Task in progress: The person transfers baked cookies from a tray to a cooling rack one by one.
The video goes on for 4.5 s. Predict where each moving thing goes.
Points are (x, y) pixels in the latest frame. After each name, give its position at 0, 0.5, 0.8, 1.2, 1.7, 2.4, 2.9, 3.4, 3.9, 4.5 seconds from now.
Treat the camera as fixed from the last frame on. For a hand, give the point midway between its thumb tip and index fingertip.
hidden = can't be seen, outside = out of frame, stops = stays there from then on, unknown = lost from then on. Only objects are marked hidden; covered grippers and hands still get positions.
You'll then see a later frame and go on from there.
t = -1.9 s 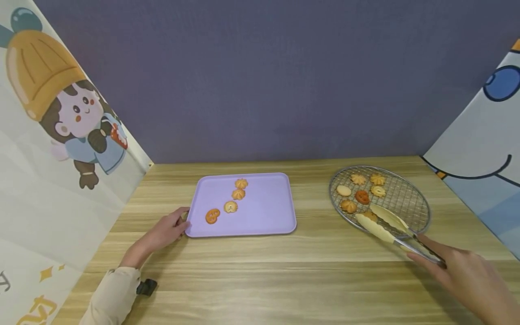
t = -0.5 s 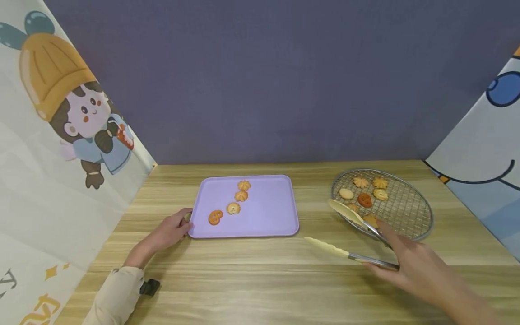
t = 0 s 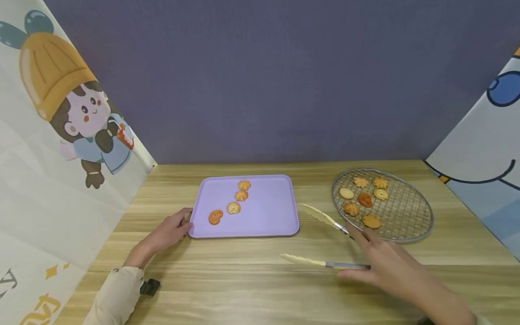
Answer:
metal tongs with yellow tips: (333, 246) (305, 238) (290, 224) (278, 222) (258, 212) (262, 206) (277, 206) (290, 213) (323, 216) (344, 218)
pale ring-shaped cookie: (234, 209) (234, 209) (234, 209) (234, 209) (234, 209) (238, 202) (250, 200) (258, 206) (289, 205) (307, 202)
left hand: (194, 218) (193, 219) (194, 219) (194, 219) (194, 218) (194, 218) (194, 218) (192, 219) (190, 226) (189, 230)
right hand: (345, 250) (318, 241) (302, 228) (287, 223) (267, 216) (271, 211) (287, 209) (301, 218) (336, 222) (359, 226)

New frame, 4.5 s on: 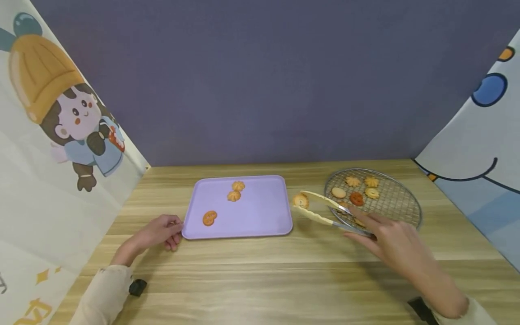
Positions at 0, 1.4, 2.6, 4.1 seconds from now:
metal tongs with yellow tips: (336, 216) (399, 217) (409, 224) (355, 234)
pale ring-shaped cookie: (301, 201) (365, 198) (376, 206) (375, 207)
right hand: (350, 223) (416, 227) (426, 233) (368, 240)

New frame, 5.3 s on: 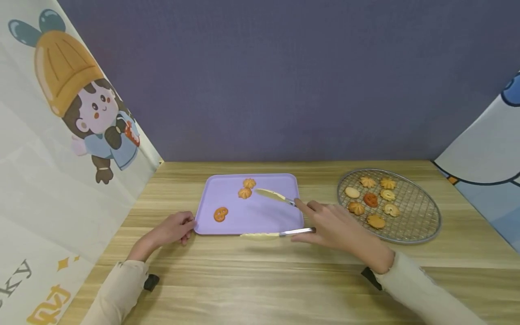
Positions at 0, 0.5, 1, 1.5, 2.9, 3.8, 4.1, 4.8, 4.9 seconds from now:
metal tongs with yellow tips: (284, 218) (259, 213) (250, 214) (246, 215) (268, 208) (298, 218) (319, 222) (370, 212) (376, 210)
brown pretzel-shaped cookie: (221, 214) (221, 214) (221, 214) (221, 214) (237, 201) (263, 208) (282, 208) (333, 189) (339, 187)
right hand: (296, 221) (270, 217) (264, 224) (259, 225) (278, 214) (311, 225) (331, 229) (383, 222) (389, 220)

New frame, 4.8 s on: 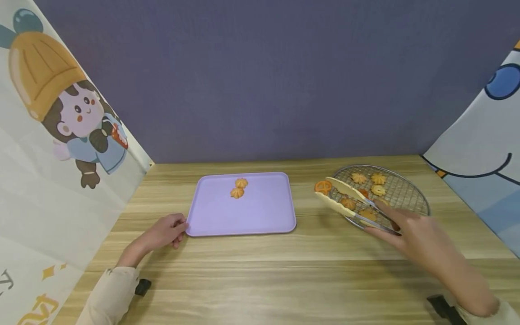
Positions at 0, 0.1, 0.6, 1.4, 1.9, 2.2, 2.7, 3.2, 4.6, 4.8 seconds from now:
metal tongs with yellow tips: (361, 209) (366, 206) (400, 199) (427, 202) (429, 208) (429, 208) (427, 208) (403, 204) (273, 206) (261, 205)
brown pretzel-shaped cookie: (323, 187) (329, 184) (366, 175) (398, 181) (402, 190) (402, 190) (397, 191) stops
right hand: (373, 218) (379, 215) (415, 208) (443, 215) (446, 223) (446, 221) (445, 220) (420, 216) (283, 210) (271, 208)

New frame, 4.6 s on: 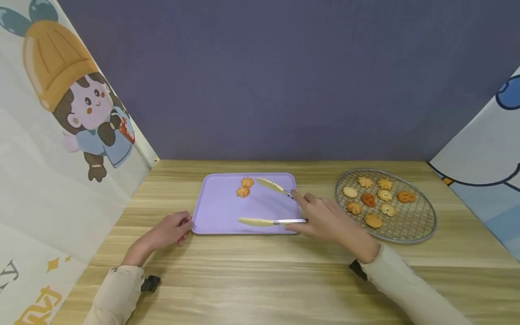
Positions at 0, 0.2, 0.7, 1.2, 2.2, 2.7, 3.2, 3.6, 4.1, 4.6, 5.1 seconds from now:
metal tongs with yellow tips: (280, 207) (269, 205) (263, 204) (260, 204) (263, 202) (264, 204) (273, 212) (291, 215) (318, 220) (356, 221) (392, 221)
golden swirl cookie: (243, 191) (243, 191) (240, 193) (237, 197) (238, 197) (236, 199) (239, 206) (256, 207) (279, 208) (317, 200) (350, 195)
right hand: (290, 211) (279, 209) (272, 208) (270, 207) (271, 206) (272, 207) (283, 216) (302, 222) (330, 227) (371, 231) (406, 234)

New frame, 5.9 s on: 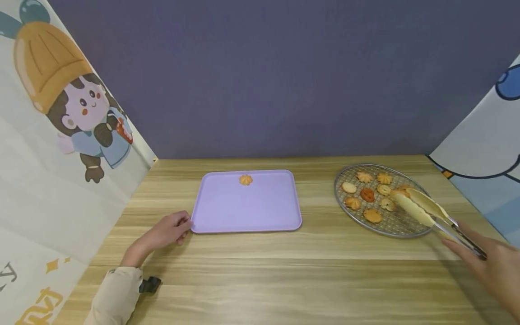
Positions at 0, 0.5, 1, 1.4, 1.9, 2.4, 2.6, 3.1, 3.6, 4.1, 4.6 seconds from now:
metal tongs with yellow tips: (440, 222) (449, 231) (452, 233) (457, 236) (447, 226) (399, 222) (379, 221) (348, 217) (324, 214) (307, 208) (285, 198)
golden swirl cookie: (399, 194) (408, 208) (409, 210) (412, 214) (415, 217) stops
right hand: (459, 231) (470, 238) (470, 240) (477, 243) (466, 233) (413, 231) (393, 230) (359, 223) (336, 218) (318, 212) (295, 201)

